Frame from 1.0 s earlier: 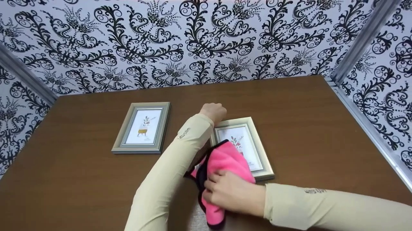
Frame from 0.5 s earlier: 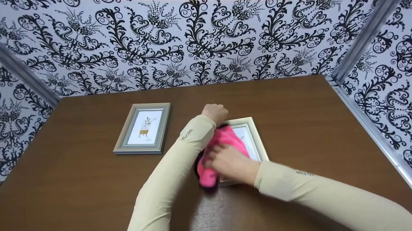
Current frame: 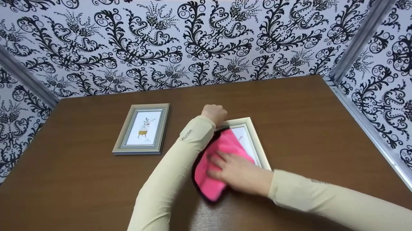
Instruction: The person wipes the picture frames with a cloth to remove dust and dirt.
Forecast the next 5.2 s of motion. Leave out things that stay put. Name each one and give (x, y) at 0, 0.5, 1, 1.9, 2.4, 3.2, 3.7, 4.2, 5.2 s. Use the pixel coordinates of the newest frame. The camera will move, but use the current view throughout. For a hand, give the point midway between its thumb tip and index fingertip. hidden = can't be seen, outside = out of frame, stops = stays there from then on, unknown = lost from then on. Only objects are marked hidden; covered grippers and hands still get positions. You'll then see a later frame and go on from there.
pink cloth with black trim: (220, 164) (225, 179) (216, 145) (247, 131) (239, 123) (206, 136) (207, 117) (203, 123) (210, 122)
gold picture frame with deer print: (239, 150) (239, 150) (236, 151) (230, 148) stops
left hand: (223, 120) (221, 119) (218, 121) (212, 120) (206, 163) (208, 174) (212, 168) stops
right hand: (217, 175) (225, 189) (214, 158) (254, 128) (243, 121) (212, 146) (203, 131) (201, 134) (208, 131)

